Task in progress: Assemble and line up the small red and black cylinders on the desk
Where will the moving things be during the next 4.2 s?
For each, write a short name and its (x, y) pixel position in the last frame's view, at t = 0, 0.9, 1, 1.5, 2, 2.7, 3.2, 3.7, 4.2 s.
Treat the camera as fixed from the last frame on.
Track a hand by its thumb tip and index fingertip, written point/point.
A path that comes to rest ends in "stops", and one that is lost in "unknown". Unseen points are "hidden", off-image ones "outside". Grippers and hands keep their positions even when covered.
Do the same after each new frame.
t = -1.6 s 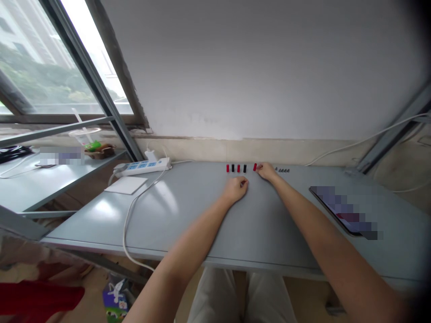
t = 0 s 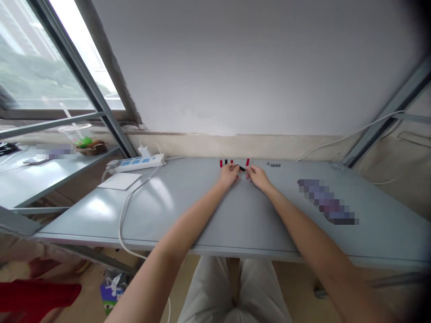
small black cylinder: (242, 169) (235, 168) (234, 168) (234, 170) (239, 173) (247, 168) (250, 166) (248, 163) (248, 163)
left hand: (239, 167)/(240, 168) (231, 166)/(232, 172) (230, 165)/(230, 172) (230, 167)/(231, 171) (239, 176)/(240, 172) (240, 177)/(242, 176) (240, 178)/(242, 180) stops
right hand: (246, 168)/(245, 173) (243, 168)/(241, 167) (242, 171)/(240, 168) (246, 178)/(245, 176) (242, 177)/(242, 176) (246, 173)/(247, 172) (249, 169)/(250, 170) stops

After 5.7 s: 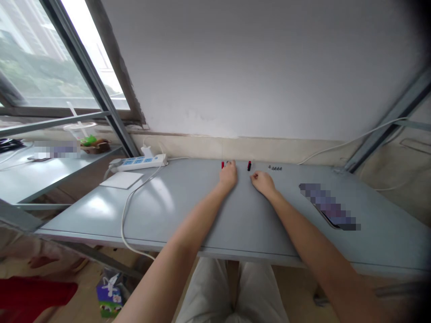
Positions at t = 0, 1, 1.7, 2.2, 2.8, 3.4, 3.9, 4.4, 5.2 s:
small red cylinder: (233, 162) (242, 173) (240, 170) (245, 173) (248, 168) stops
small black cylinder: (228, 162) (228, 162) (228, 162) (228, 162) (228, 162) (228, 162) (228, 163) (237, 169) (231, 171)
left hand: (234, 169)/(235, 163) (238, 172)/(240, 171) (243, 172)/(242, 173) (246, 175)/(246, 175) (248, 172)/(248, 173) (236, 174)/(235, 161) (230, 168)/(229, 163) (233, 173)/(236, 172) (234, 175)/(238, 171)
right hand: (252, 177)/(252, 180) (246, 175)/(245, 174) (252, 178)/(251, 176) (254, 174)/(254, 173) (253, 173)/(253, 173) (253, 173)/(253, 173) (255, 176)/(257, 178) stops

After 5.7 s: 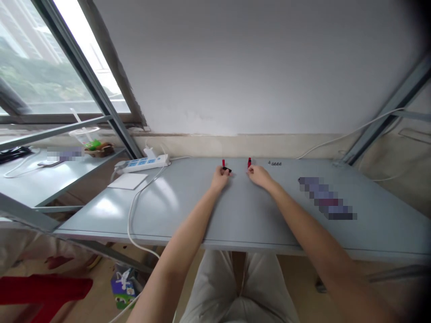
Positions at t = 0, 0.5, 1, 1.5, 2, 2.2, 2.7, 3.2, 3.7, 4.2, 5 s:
small black cylinder: (228, 170) (238, 169) (238, 170) (238, 170) (237, 173) (237, 173) (237, 173) (235, 171) (236, 174) (244, 168) (247, 169)
left hand: (228, 171)/(229, 171) (240, 172)/(240, 171) (240, 171)/(240, 170) (237, 172)/(238, 170) (236, 173)/(238, 170) (236, 174)/(238, 171) (239, 174)/(239, 175) (236, 171)/(234, 170) (237, 178)/(237, 174) (246, 172)/(245, 170) (248, 172)/(247, 172)
right hand: (247, 172)/(247, 175) (245, 167)/(246, 176) (245, 168)/(244, 174) (245, 170)/(244, 173) (244, 175)/(241, 173) (244, 177)/(242, 174) (244, 179)/(243, 176) (249, 180)/(248, 178) (255, 176)/(254, 175) (256, 176)/(255, 175) (253, 173)/(253, 171)

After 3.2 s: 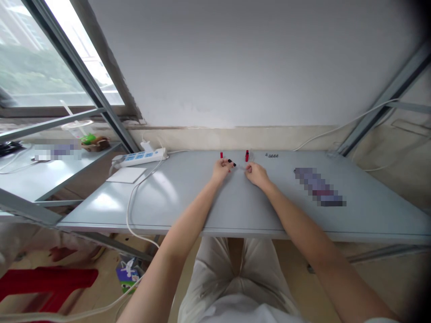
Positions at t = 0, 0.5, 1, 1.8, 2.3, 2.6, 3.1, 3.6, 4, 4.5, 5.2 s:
small black cylinder: (232, 163) (234, 166) (241, 160) (245, 160) stops
small red cylinder: (222, 155) (222, 155) (222, 155) (222, 155) (222, 155) (222, 155) (222, 156) (222, 157) (229, 163) (236, 163) (234, 162)
left hand: (233, 163)/(232, 162) (235, 170)/(235, 166) (243, 164)/(243, 162) (246, 164)/(245, 164) (247, 164)/(246, 164) (249, 165)/(245, 163) (228, 155)/(229, 144) (221, 161)/(225, 158) (226, 161)/(227, 163) (235, 160)/(236, 162) (236, 163)/(236, 162)
right hand: (246, 172)/(245, 170) (252, 168)/(251, 166) (253, 167)/(253, 167) (250, 165)/(251, 163) (251, 165)/(252, 165) (251, 165)/(252, 165) (252, 165)/(252, 165) (252, 165)/(252, 165) (253, 165)/(253, 165) (240, 160)/(238, 169) (242, 167)/(242, 165)

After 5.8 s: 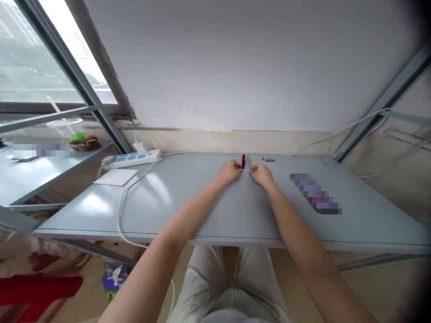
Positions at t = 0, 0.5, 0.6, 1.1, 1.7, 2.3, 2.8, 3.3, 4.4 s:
small red cylinder: (239, 167) (243, 168) (242, 168) (241, 170) (235, 169) (237, 168) (237, 168) (234, 167) (217, 160)
left hand: (242, 170)/(241, 170) (245, 172)/(243, 174) (245, 172)/(243, 172) (239, 171)/(243, 171) (231, 169)/(231, 169) (234, 169)/(234, 169) (233, 169)/(233, 169) (236, 168)/(235, 168) (219, 164)/(217, 165)
right hand: (249, 173)/(250, 172) (248, 173)/(249, 172) (248, 173)/(249, 172) (248, 172)/(249, 171) (248, 172)/(248, 171) (249, 172)/(248, 170) (244, 172)/(242, 168) (238, 172)/(236, 169) (251, 169)/(250, 170)

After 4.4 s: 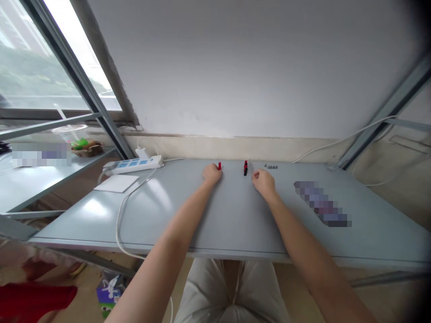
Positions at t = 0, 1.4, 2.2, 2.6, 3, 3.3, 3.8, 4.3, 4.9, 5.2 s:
small black cylinder: (245, 172) (237, 173) (238, 173) (240, 175) (242, 174) (243, 173) (228, 167) stops
left hand: (221, 170)/(219, 172) (234, 175)/(232, 176) (234, 175)/(233, 176) (236, 177)/(234, 177) (235, 176)/(233, 176) (221, 175)/(219, 173) (224, 171)/(221, 168) (222, 172)/(222, 171) (221, 175)/(221, 173) (243, 180)/(245, 170)
right hand: (254, 175)/(253, 177) (251, 175)/(252, 174) (251, 176)/(250, 175) (245, 178)/(243, 174) (244, 180)/(244, 177) (243, 179)/(243, 179) (227, 172)/(228, 172) (227, 172)/(227, 170) (238, 177)/(237, 176) (254, 179)/(253, 176)

